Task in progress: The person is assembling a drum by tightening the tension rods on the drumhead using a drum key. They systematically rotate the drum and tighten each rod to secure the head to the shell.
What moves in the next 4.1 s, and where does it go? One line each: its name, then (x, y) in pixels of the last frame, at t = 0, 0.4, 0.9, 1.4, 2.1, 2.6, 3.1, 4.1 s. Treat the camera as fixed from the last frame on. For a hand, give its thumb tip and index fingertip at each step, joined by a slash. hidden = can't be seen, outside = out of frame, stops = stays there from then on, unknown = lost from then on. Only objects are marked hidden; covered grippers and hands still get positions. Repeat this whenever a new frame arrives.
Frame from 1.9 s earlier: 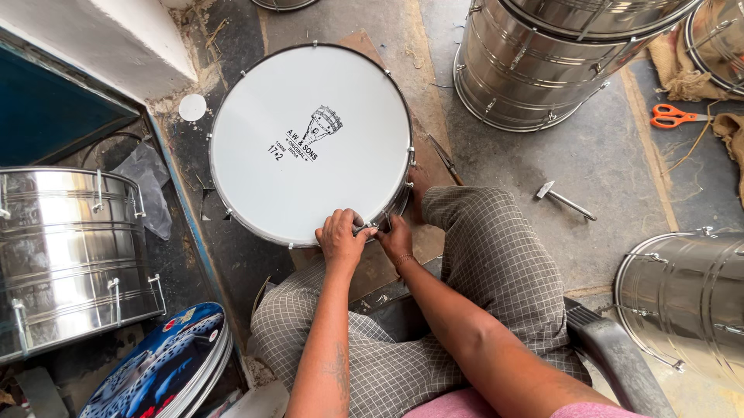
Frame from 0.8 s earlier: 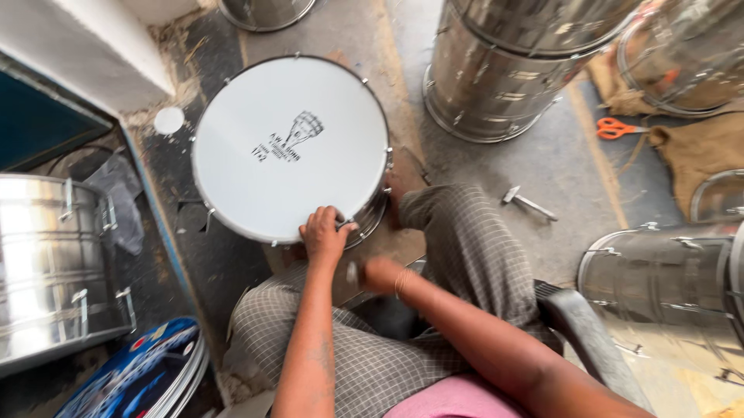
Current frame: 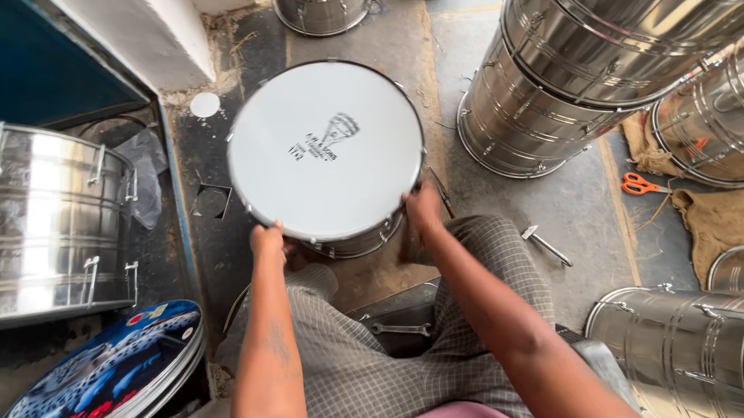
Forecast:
steel drum with white printed head: (325, 153) (283, 169) (286, 164) (290, 176) (303, 181) (304, 177) (302, 170) (317, 166)
small metal hammer: (545, 244) (581, 260) (628, 282) (597, 275) (445, 165) (432, 184) (430, 185) (421, 182)
left hand: (280, 221)/(279, 224) (323, 256)/(327, 260) (300, 276)/(312, 282) (309, 285)/(321, 292) (322, 242)/(316, 248) (216, 212)/(214, 215) (215, 204)/(215, 210) (228, 207)/(227, 209)
right hand: (404, 193)/(416, 185) (451, 158)/(448, 148) (631, 290)/(658, 277) (588, 277)/(591, 279) (447, 172)/(451, 170) (441, 178)/(436, 182) (442, 183)/(436, 180) (438, 178)/(434, 178)

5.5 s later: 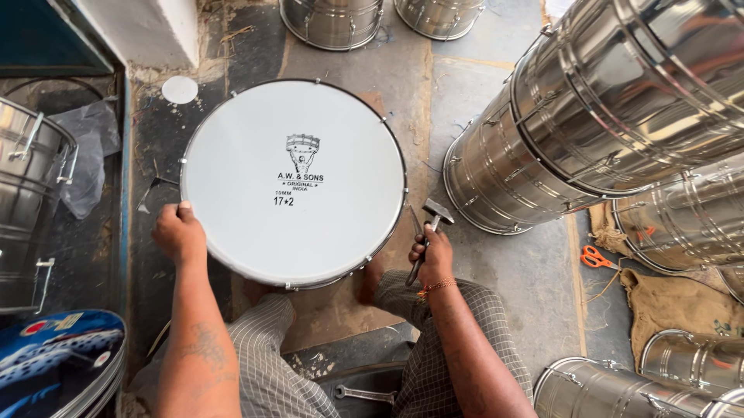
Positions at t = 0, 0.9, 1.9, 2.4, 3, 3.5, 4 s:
small metal hammer: (428, 238) (440, 236) (352, 305) (356, 326) (359, 300) (375, 270) (422, 237)
right hand: (428, 225)/(426, 228) (437, 228)/(436, 228) (342, 319)/(327, 309) (341, 327)/(325, 318) (350, 312)/(339, 298) (369, 277)/(365, 272) (421, 250)/(416, 241)

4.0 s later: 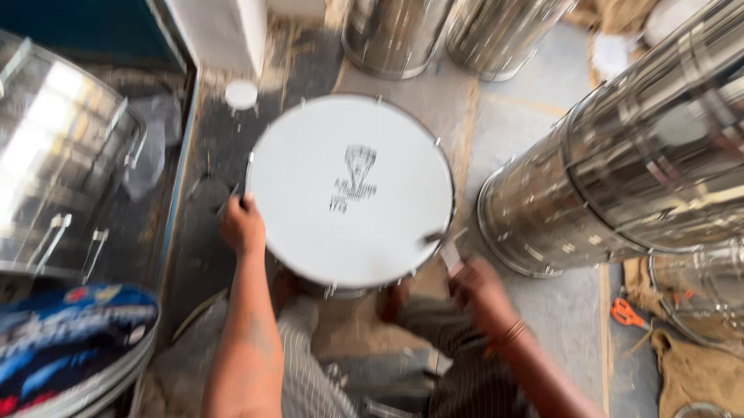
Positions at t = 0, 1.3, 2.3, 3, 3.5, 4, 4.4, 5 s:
small metal hammer: (455, 265) (529, 358) stops
silver wrench: (389, 410) (389, 410) (389, 410) (389, 410) (389, 410) outside (361, 374) (347, 325)
small dark metal drum key: hidden hidden hidden hidden (358, 250) (369, 281) (354, 288) (347, 284)
left hand: (249, 198)/(243, 204) (303, 275)/(281, 278) (275, 183)/(227, 159) (262, 230)/(248, 217) (366, 256)/(359, 242) (379, 283)/(365, 273) (364, 293)/(352, 282) (363, 292)/(348, 282)
right hand: (459, 275)/(454, 267) (465, 247)/(466, 243) (380, 319)/(373, 313) (399, 260)/(404, 260) (358, 387)/(360, 376) (356, 394)/(355, 384) (354, 374)/(354, 362) (328, 319)/(328, 318)

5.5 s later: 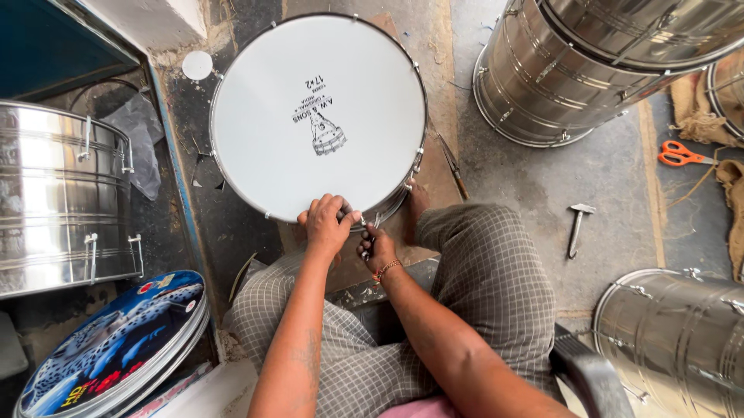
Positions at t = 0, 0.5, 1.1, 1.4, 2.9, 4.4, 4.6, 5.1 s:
silver wrench: (370, 238) (367, 236) (366, 238) (367, 238) (368, 238) (375, 242) (360, 252) (357, 239)
right hand: (370, 225)/(367, 228) (370, 220)/(367, 233) (368, 221)/(369, 233) (367, 219)/(367, 232) (368, 224)/(367, 238) (374, 244)/(374, 240) (358, 254)/(359, 249) (344, 231)/(350, 227)

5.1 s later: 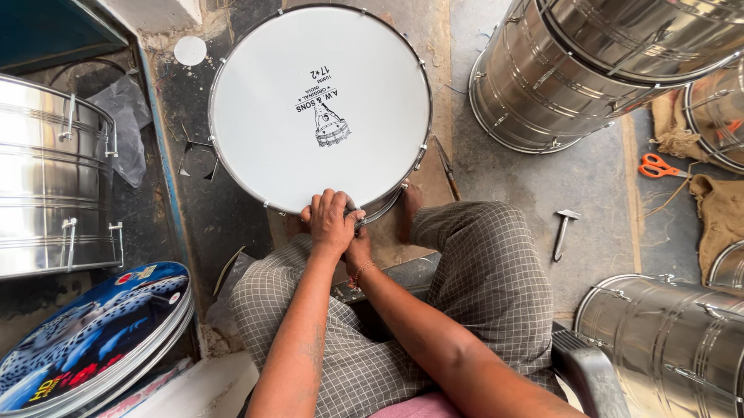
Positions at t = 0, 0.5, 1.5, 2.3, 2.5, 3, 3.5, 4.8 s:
silver wrench: (358, 232) hidden hidden hidden (375, 221) (363, 235) (377, 217) (383, 246)
right hand: (342, 225)/(347, 221) (341, 223)/(341, 222) (351, 227)/(350, 222) (350, 220)/(348, 221) (379, 236)/(373, 228) (362, 239)/(359, 239) (380, 221)/(383, 222) (376, 243)/(380, 246)

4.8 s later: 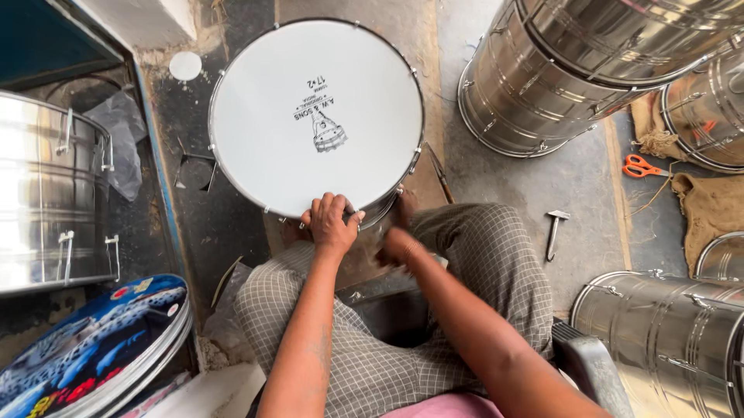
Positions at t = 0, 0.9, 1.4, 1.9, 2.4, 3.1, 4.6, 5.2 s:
silver wrench: (380, 250) (379, 242) (373, 245) (366, 247) hidden hidden (386, 216) hidden
right hand: (373, 247)/(377, 250) (377, 238)/(376, 244) (370, 234)/(368, 230) (361, 248)/(356, 254) (342, 230)/(340, 239) (364, 241)/(360, 240) (393, 219)/(393, 213) (341, 236)/(339, 236)

